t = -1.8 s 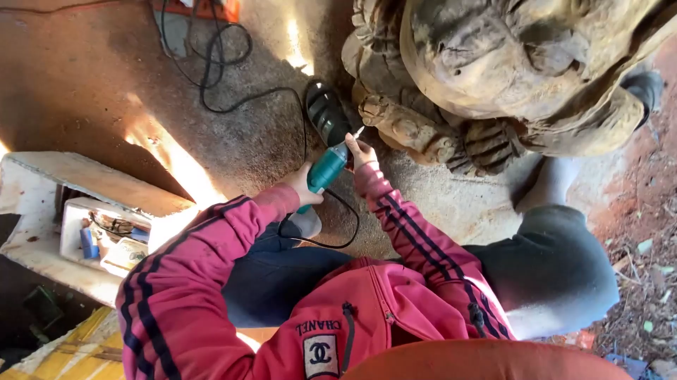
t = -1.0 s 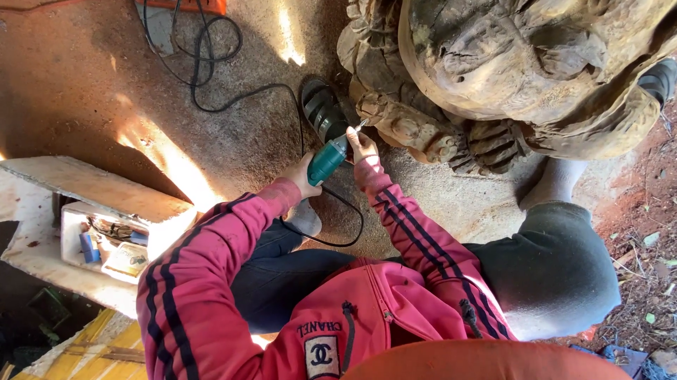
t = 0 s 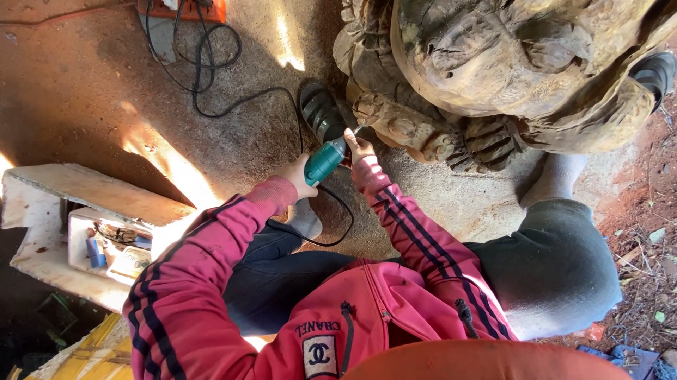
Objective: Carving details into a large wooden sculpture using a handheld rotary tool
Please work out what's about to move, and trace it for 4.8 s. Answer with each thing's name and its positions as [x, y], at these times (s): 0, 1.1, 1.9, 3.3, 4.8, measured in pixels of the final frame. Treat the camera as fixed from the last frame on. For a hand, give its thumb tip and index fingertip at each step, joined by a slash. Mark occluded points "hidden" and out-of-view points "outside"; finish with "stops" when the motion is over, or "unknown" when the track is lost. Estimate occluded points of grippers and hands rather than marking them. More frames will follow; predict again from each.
teal corded rotary tool: [324, 163] [368, 181] [367, 181] [359, 180] [328, 170]
left hand: [316, 191]/[310, 162] [393, 198]/[365, 189] [390, 201]/[363, 189] [380, 202]/[355, 189] [325, 200]/[315, 173]

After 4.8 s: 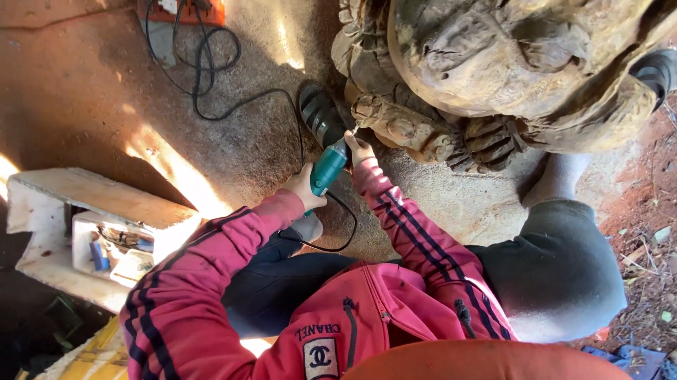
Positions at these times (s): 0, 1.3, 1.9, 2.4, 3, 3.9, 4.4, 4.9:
teal corded rotary tool: [328, 169] [311, 142] [309, 134] [311, 143] [347, 181] [372, 177] stops
left hand: [325, 198]/[315, 172] [287, 158]/[298, 126] [280, 143]/[300, 116] [285, 162]/[298, 128] [366, 207]/[345, 183] [386, 197]/[365, 181] [388, 199]/[366, 181] [395, 199]/[368, 181]
right hand: [346, 131]/[346, 139] [345, 126]/[337, 132] [348, 125]/[336, 128] [345, 124]/[336, 130] [375, 149]/[366, 142] [362, 130]/[372, 145] [362, 133]/[380, 148] [358, 139]/[376, 151]

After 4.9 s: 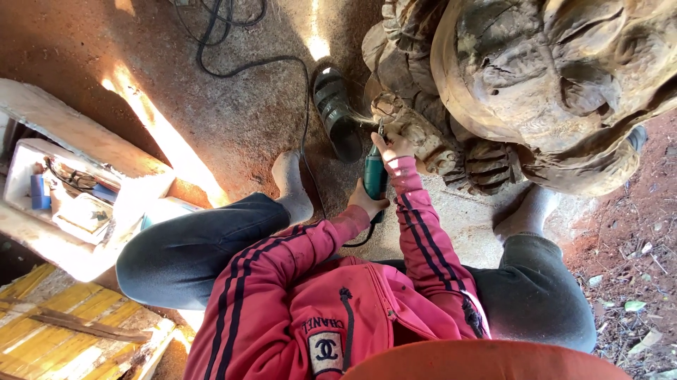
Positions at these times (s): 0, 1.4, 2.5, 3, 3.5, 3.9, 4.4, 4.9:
teal corded rotary tool: [374, 174] [380, 182] [383, 180] [385, 183] [384, 181] [382, 176] [381, 176] [374, 173]
left hand: [391, 201]/[366, 178] [402, 208]/[379, 189] [400, 205]/[379, 185] [405, 205]/[384, 191] [402, 206]/[380, 187] [397, 204]/[375, 181] [396, 204]/[373, 179] [387, 201]/[366, 164]
right hand: [370, 134]/[383, 150] [373, 139]/[393, 158] [378, 134]/[396, 157] [376, 135]/[397, 158] [378, 134]/[397, 156] [382, 131]/[396, 152] [383, 131]/[396, 153] [380, 125]/[387, 147]

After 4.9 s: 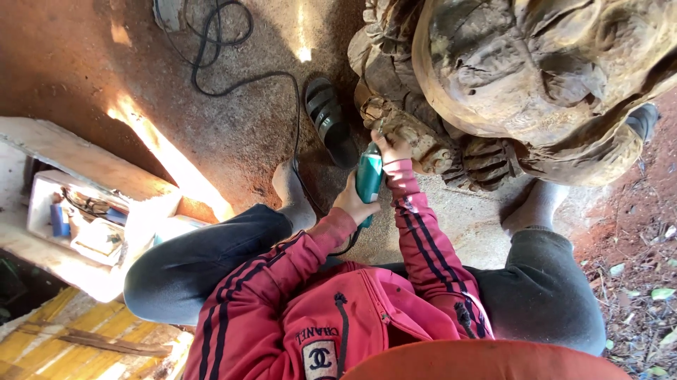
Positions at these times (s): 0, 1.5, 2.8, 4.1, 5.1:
teal corded rotary tool: [368, 178] [377, 173] [384, 180] [372, 181] [322, 160]
left hand: [382, 205]/[360, 170] [390, 200]/[367, 153] [408, 200]/[371, 161] [392, 203]/[358, 162] [322, 187]/[325, 141]
right hand: [370, 130]/[380, 151] [376, 123]/[380, 144] [364, 127]/[377, 149] [359, 133]/[367, 149] [340, 124]/[335, 136]

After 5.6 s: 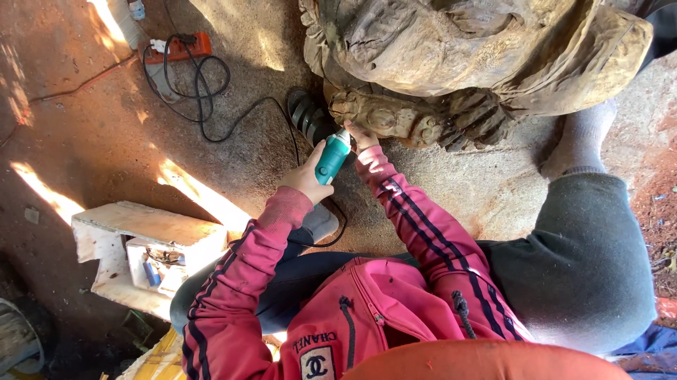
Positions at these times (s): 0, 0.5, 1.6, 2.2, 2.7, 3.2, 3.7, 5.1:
teal corded rotary tool: [331, 159] [328, 163] [323, 116] [321, 117] [319, 119] [313, 117] [311, 120] [300, 121]
left hand: [329, 187]/[322, 142] [327, 190]/[320, 145] [286, 130]/[328, 106] [307, 126]/[333, 115] [307, 117]/[338, 112] [313, 112]/[363, 100] [285, 119]/[329, 110] [301, 107]/[339, 107]
right hand: [340, 114]/[345, 129] [337, 119]/[340, 131] [355, 107]/[342, 119] [352, 108]/[342, 123] [346, 111]/[341, 134] [334, 112]/[326, 117] [342, 114]/[336, 134] [328, 115]/[316, 125]

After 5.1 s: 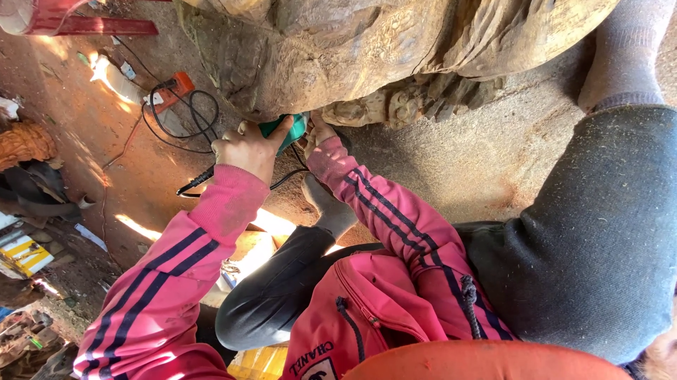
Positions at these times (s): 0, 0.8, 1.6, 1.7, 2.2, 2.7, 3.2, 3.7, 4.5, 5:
teal corded rotary tool: [277, 131] [275, 128] [284, 129] [285, 128] [286, 130] [313, 166] [342, 174] [329, 170] stops
left hand: [258, 128]/[294, 113] [262, 126]/[291, 112] [262, 131]/[292, 118] [265, 129]/[292, 118] [284, 128]/[285, 120] [325, 191]/[295, 151] [364, 189]/[336, 161] [326, 204]/[306, 164] [312, 211]/[301, 164] [314, 208]/[305, 162]
right hand: [315, 105]/[307, 119] [316, 101]/[307, 114] [316, 106]/[308, 119] [317, 109]/[309, 122] [313, 107]/[309, 123] [309, 115]/[299, 128] [323, 133]/[328, 141] [336, 124]/[338, 126] [344, 119]/[344, 114] [344, 121]/[343, 117]

